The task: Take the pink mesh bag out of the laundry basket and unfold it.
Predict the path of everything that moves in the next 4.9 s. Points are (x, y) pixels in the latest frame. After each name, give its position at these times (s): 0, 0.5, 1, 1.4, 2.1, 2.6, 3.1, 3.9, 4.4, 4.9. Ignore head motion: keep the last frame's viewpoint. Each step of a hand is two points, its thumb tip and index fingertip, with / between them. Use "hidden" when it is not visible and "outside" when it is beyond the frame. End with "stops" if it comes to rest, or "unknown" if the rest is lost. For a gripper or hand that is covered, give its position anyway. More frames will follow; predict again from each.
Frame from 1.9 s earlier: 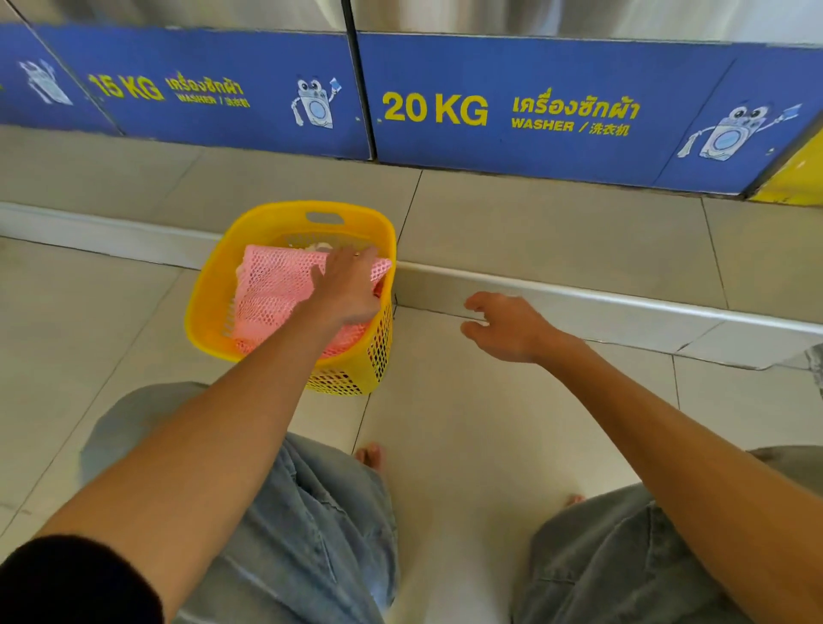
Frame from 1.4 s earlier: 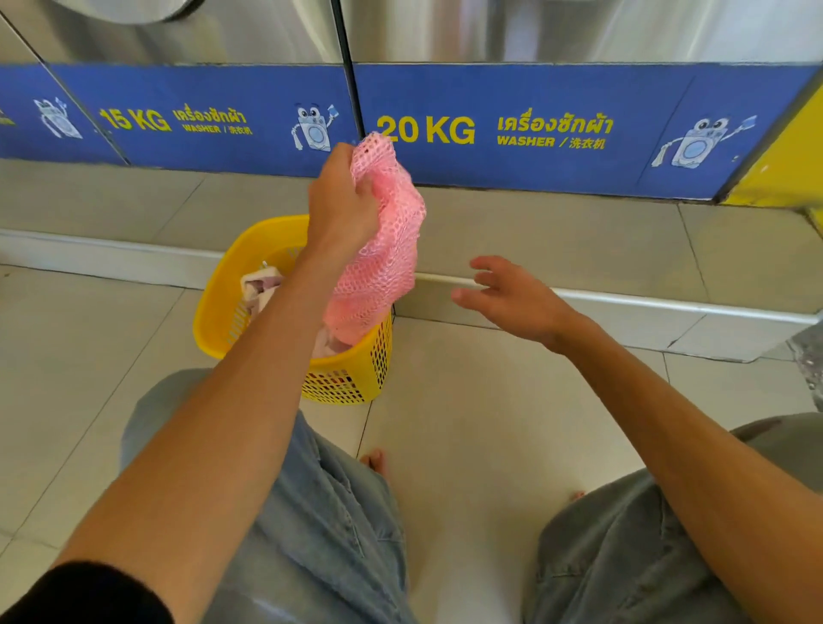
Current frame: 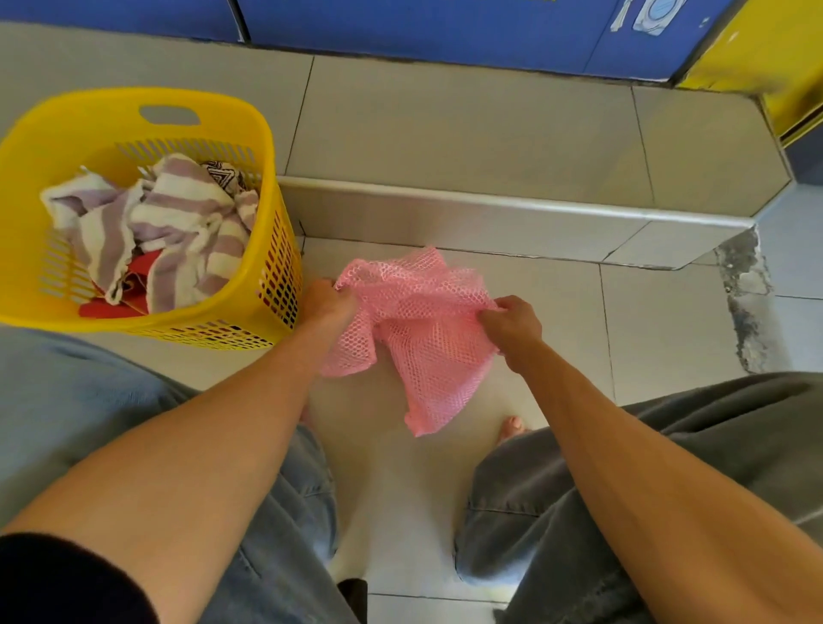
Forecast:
pink mesh bag: (422, 328) (422, 334) (425, 339) (430, 352) (432, 328) (424, 313) (437, 325) (423, 309) (443, 322) (437, 318)
left hand: (344, 286)/(343, 293) (372, 279)/(377, 295) (397, 294)/(393, 298) (396, 308)/(400, 286) (412, 227)/(400, 249) (409, 219)/(389, 210) (392, 271)/(386, 277) (399, 305)/(394, 297) (351, 319)/(340, 326) (366, 360)/(328, 326)
right hand: (482, 314)/(486, 307) (432, 330)/(450, 304) (446, 299)/(442, 305) (451, 300)/(448, 307) (500, 248)/(473, 265) (474, 227)/(465, 229) (469, 199)/(463, 222) (474, 311)/(469, 315) (509, 239)/(522, 236) (425, 395)/(434, 343)

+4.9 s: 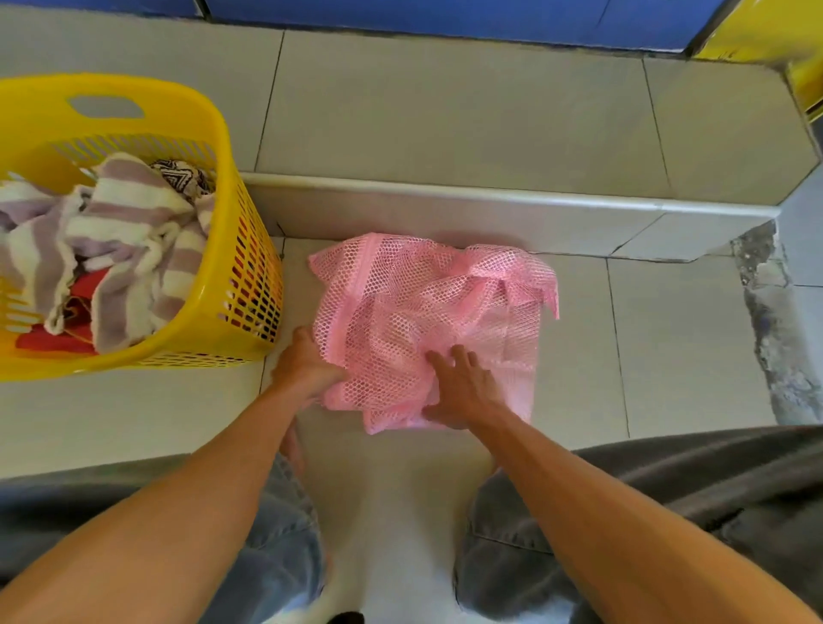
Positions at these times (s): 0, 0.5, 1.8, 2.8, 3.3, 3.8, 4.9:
pink mesh bag: (431, 328) (435, 327) (444, 329) (448, 343) (453, 328) (445, 335) (419, 350)
left hand: (355, 376)/(312, 338) (355, 327)/(342, 328) (334, 421)/(323, 384) (360, 421)/(342, 422) (360, 375)/(332, 369) (353, 422)/(334, 407) (362, 295)/(352, 311)
right hand: (420, 412)/(429, 353) (479, 356)/(475, 333) (389, 407)/(390, 392) (366, 388)/(365, 390) (365, 353)/(366, 357) (379, 349)/(384, 375) (367, 259)/(371, 271)

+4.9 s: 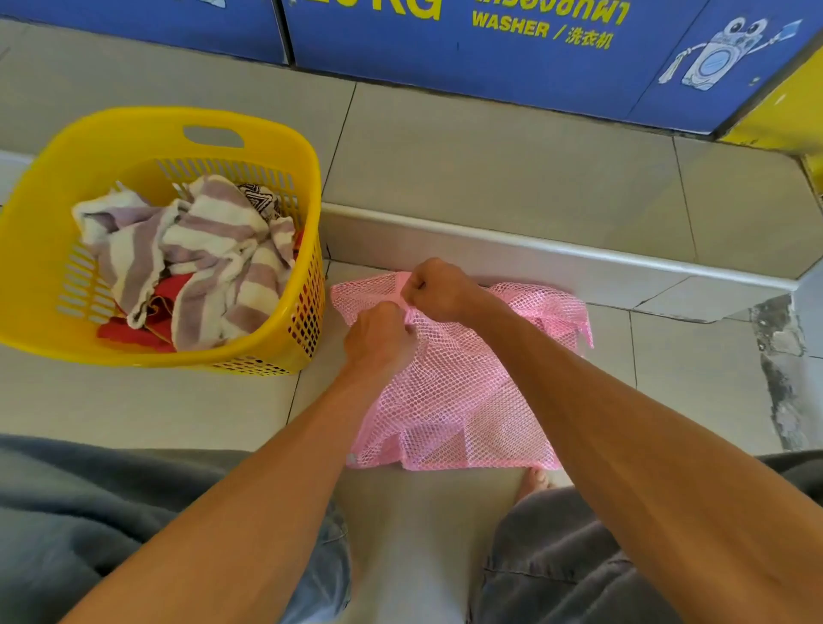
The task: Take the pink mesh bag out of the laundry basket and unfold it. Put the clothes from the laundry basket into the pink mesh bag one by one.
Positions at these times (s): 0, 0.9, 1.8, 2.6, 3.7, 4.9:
pink mesh bag: (457, 380) (444, 378) (455, 392) (444, 397) (454, 400) (459, 404)
purple and white striped towel: (199, 255) (199, 255) (199, 255) (170, 237) (294, 237) (327, 281)
left hand: (409, 322)/(399, 336) (398, 391)/(385, 391) (412, 347)/(411, 331) (283, 262)/(238, 241) (303, 170)/(308, 209) (335, 216)/(309, 227)
right hand: (415, 289)/(416, 301) (419, 257)/(434, 245) (450, 312)/(439, 318) (462, 278)/(439, 286) (476, 286)/(455, 293) (483, 300)/(461, 308)

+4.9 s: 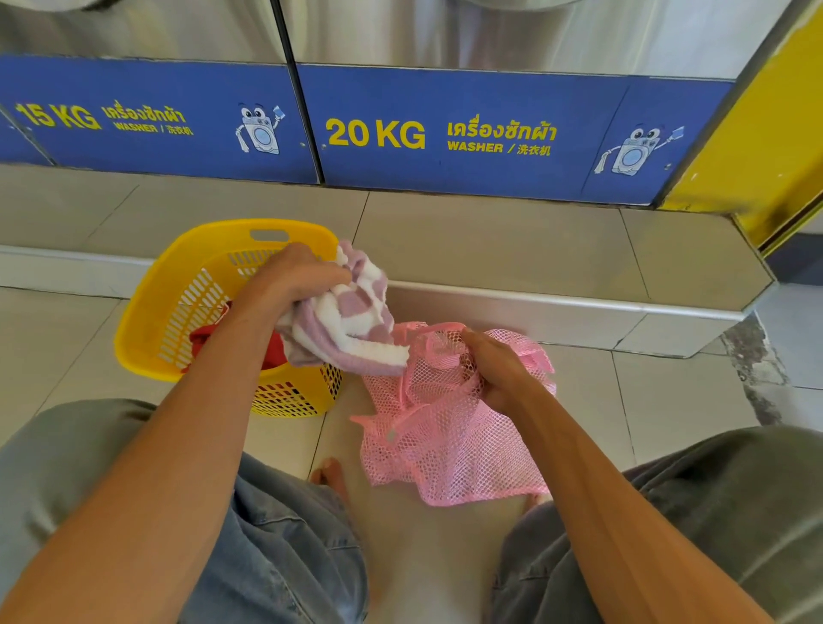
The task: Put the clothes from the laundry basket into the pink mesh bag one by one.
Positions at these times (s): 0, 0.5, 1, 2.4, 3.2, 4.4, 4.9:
pink mesh bag: (450, 418) (470, 432) (469, 393) (427, 407) (440, 414) (474, 416) (489, 418)
purple and white striped towel: (345, 315) (418, 383) (474, 445) (489, 429) stops
red garment with yellow trim: (264, 350) (264, 350) (264, 350) (277, 338) (314, 298) (420, 363) (445, 378)
left hand: (350, 276)/(334, 285) (430, 348)/(423, 360) (456, 391)/(449, 406) (298, 354)/(276, 319) (302, 273)/(305, 248) (419, 352)/(423, 348) unknown
right hand: (462, 334)/(447, 342) (448, 331)/(433, 342) (467, 307)/(452, 313) (426, 317)/(410, 326) (449, 324)/(434, 329) (477, 312)/(459, 322) (455, 332)/(444, 331)

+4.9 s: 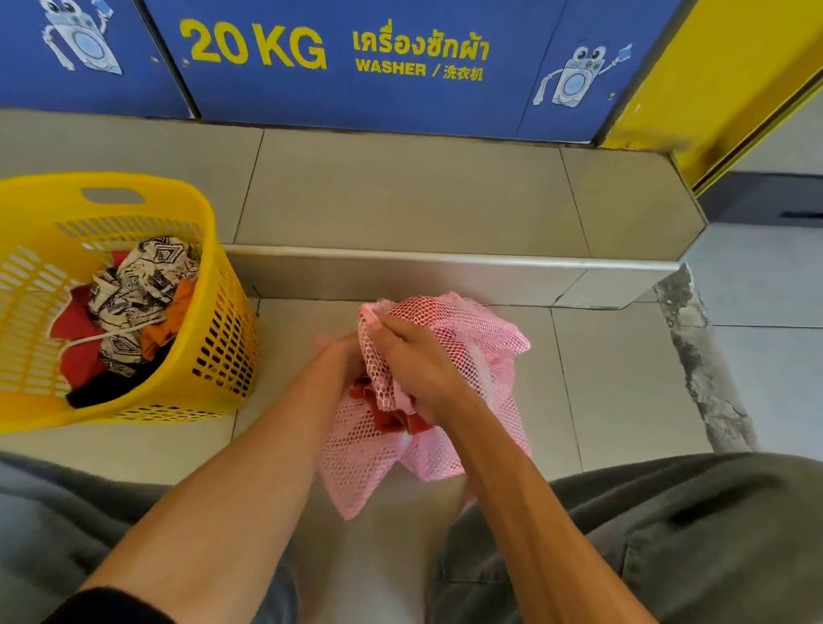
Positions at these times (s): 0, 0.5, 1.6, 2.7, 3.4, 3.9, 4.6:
pink mesh bag: (418, 418) (417, 395) (392, 382) (346, 419) (346, 398) (338, 408) (336, 409)
red garment with yellow trim: (364, 372) (393, 374) (341, 376) stops
black and white patterned garment: (139, 289) (139, 289) (139, 289) (139, 289) (153, 263) (47, 252) (116, 326)
right hand: (371, 319)/(359, 315) (411, 301)/(391, 307) (397, 342)/(400, 335) (340, 309)/(326, 316) (341, 298)/(325, 305) (344, 303)/(328, 308) (359, 311)/(340, 314)

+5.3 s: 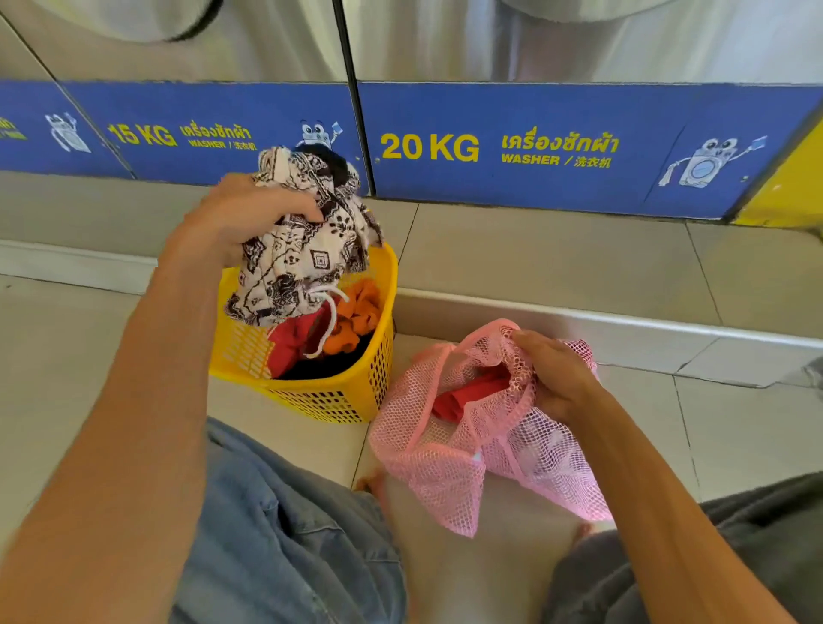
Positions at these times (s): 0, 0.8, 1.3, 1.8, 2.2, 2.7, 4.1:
pink mesh bag: (482, 425) (518, 425) (517, 435) (514, 427) (510, 448) (510, 450) (506, 424)
black and white patterned garment: (302, 238) (474, 405) (475, 485) (535, 500) (465, 451) stops
left hand: (327, 215)/(295, 208) (519, 370)/(514, 378) (515, 463)/(511, 456) (515, 450)/(507, 450) (445, 509)/(413, 483) (396, 448)/(390, 437) (379, 342)/(349, 309)
right hand: (510, 339)/(495, 340) (508, 329)/(494, 326) (509, 344)/(492, 342) (514, 348)/(498, 347) (518, 358)/(505, 368) (518, 359)/(503, 367) (499, 333)/(486, 330)

